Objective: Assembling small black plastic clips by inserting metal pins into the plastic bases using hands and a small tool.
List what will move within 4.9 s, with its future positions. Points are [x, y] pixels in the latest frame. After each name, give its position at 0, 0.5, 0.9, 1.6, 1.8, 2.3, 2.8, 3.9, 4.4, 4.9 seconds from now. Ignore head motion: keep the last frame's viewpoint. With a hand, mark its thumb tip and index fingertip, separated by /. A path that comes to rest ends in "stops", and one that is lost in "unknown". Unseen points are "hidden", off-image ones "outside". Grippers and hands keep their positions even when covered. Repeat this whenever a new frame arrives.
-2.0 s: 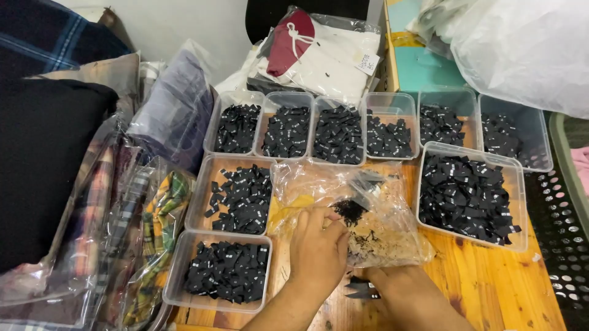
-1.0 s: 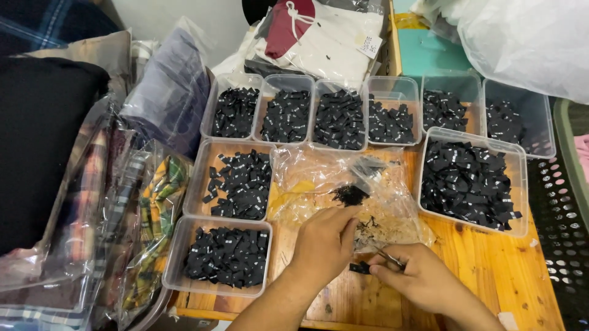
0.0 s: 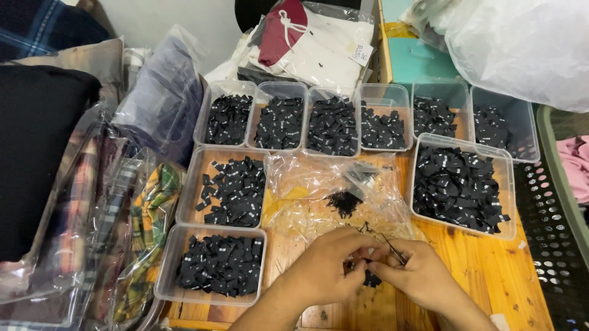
black thread snips: [397, 254] [414, 242] [397, 242] [396, 242] [400, 241] [388, 247] [367, 240] [364, 240] stops
small black tag piece: [366, 261] [376, 253] [362, 239] [363, 231] [367, 232] [356, 229] stops
left hand: [360, 266]/[381, 251] [357, 271]/[371, 261] [362, 247]/[367, 229] [355, 232]/[364, 220] [360, 234]/[367, 221] [353, 232]/[359, 227] [352, 230]/[354, 228] [355, 233]/[358, 232] stops
right hand: [370, 265]/[369, 264] [388, 247]/[380, 250] [371, 243]/[363, 243] [371, 242]/[370, 239] [374, 241]/[371, 239] [371, 246]/[367, 237] [372, 250]/[362, 239] [369, 249]/[364, 259] stops

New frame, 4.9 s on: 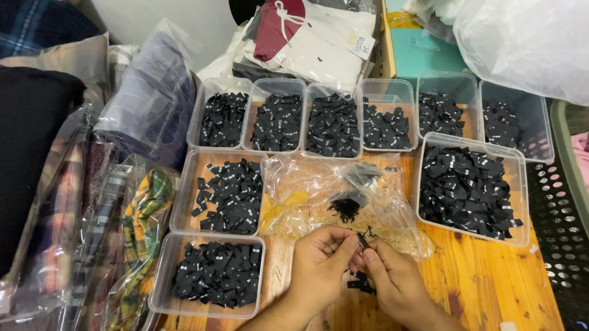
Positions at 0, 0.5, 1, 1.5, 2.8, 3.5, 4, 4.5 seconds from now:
black thread snips: [364, 244] [364, 242] [363, 241] [382, 244] [395, 253] [401, 243] [400, 244] [380, 248]
small black tag piece: [359, 236] [359, 236] [359, 235] [360, 234] [366, 258] [371, 247] [371, 246] [360, 239]
left hand: [358, 240]/[360, 240] [358, 242]/[361, 242] [357, 238]/[360, 241] [360, 242]/[362, 232] [368, 270]/[371, 222] [371, 255]/[370, 243] [371, 252]/[372, 244] [356, 243]/[361, 243]
right hand: [368, 254]/[364, 267] [369, 253]/[364, 267] [368, 250]/[368, 269] [383, 252]/[374, 261] [374, 258]/[370, 247] [381, 247]/[374, 250] [377, 249]/[375, 250] [388, 251]/[369, 266]

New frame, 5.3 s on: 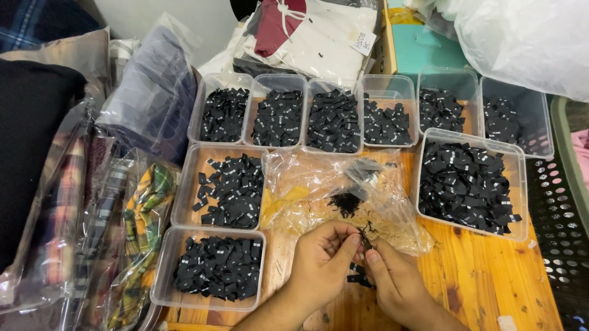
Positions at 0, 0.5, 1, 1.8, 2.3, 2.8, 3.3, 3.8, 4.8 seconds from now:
black thread snips: [366, 243] [365, 241] [365, 239] [363, 238] [392, 248] [393, 244] [398, 251] [399, 255] [396, 257]
left hand: [358, 238]/[361, 238] [357, 236]/[361, 238] [358, 239]/[361, 241] [356, 234]/[359, 239] [344, 226]/[356, 221] [339, 229]/[355, 222] [342, 228]/[355, 222] [362, 240]/[366, 234] [311, 133]/[324, 132]
right hand: [371, 253]/[371, 271] [370, 251]/[370, 271] [370, 251]/[371, 272] [367, 246]/[369, 269] [400, 240]/[374, 242] [379, 249]/[377, 236] [382, 248]/[380, 233] [382, 249]/[382, 236] [380, 252]/[378, 239]

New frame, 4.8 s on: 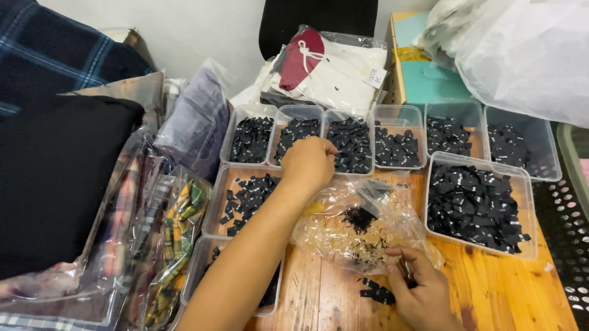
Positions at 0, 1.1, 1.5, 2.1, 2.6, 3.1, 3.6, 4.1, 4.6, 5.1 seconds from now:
black thread snips: [406, 271] [419, 275] [417, 275] [412, 271] [407, 267] [406, 267] [407, 266] [406, 269] [375, 257] [374, 260]
small black tag piece: hidden [367, 285] [368, 279] [381, 264] [376, 259] [373, 257] [378, 260] [377, 260] [366, 252] [366, 255]
left hand: [326, 156]/[338, 155] [366, 303]/[363, 300] [364, 285]/[368, 286] [381, 272]/[380, 260] [377, 264]/[376, 245] [366, 259]/[367, 251] [371, 262]/[378, 253] [376, 265]/[378, 255] [364, 257]/[369, 255] [362, 258]/[366, 256]
right hand: [390, 267]/[388, 254] [405, 263]/[397, 257] [400, 266]/[393, 257] [389, 272]/[388, 271] [385, 269]/[385, 271] [383, 268]/[382, 263] [386, 267]/[384, 265] [385, 266]/[384, 265] [380, 268]/[369, 267] [378, 271]/[369, 269]

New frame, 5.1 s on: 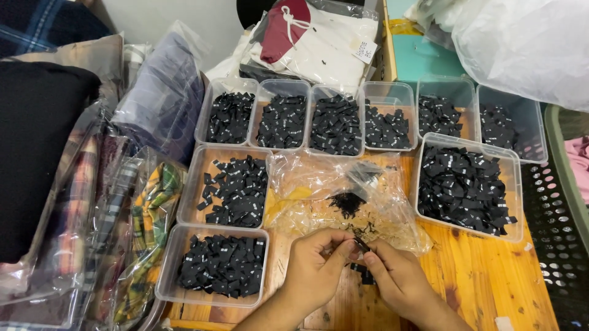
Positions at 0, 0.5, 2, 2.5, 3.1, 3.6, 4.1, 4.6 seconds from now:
black thread snips: [363, 245] [363, 246] [362, 245] [363, 243] [383, 239] [382, 239] stops
left hand: [351, 243]/[356, 241] [353, 245]/[357, 242] [354, 245]/[357, 243] [356, 244]/[357, 242] [345, 243]/[360, 235] [324, 221]/[338, 213] [227, 160]/[237, 161] [221, 149]/[232, 135]
right hand: [368, 256]/[357, 254] [368, 255]/[360, 260] [367, 254]/[357, 262] [370, 249]/[370, 268] [385, 245]/[374, 236] [385, 250]/[380, 232] [380, 248]/[376, 232] [379, 247]/[373, 232]

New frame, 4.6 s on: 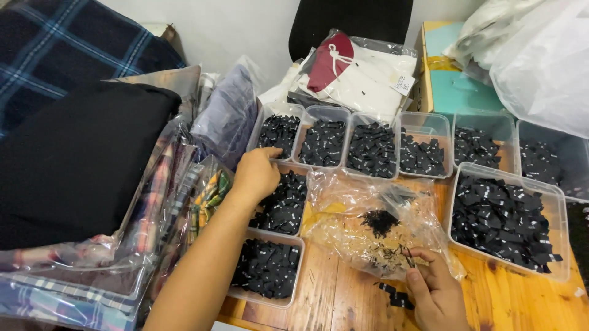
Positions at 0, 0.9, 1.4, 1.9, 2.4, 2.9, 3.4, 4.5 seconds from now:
black thread snips: [410, 260] [437, 268] [442, 267] [438, 267] [429, 273] [428, 272] [430, 273] [417, 265]
small black tag piece: hidden hidden [398, 290] [393, 295] [403, 254] [401, 255] [404, 260] [393, 254]
left hand: [271, 163]/[280, 152] [404, 273]/[416, 263] [391, 296]/[389, 296] [388, 296]/[383, 297] [396, 259]/[398, 257] [397, 262]/[398, 257] [405, 267]/[407, 263] [390, 258]/[394, 253]
right hand: [412, 268]/[406, 254] [438, 272]/[424, 262] [442, 277]/[426, 265] [439, 277]/[425, 266] [411, 271]/[412, 260] [411, 269]/[410, 259] [409, 269]/[408, 263] [417, 275]/[404, 270]

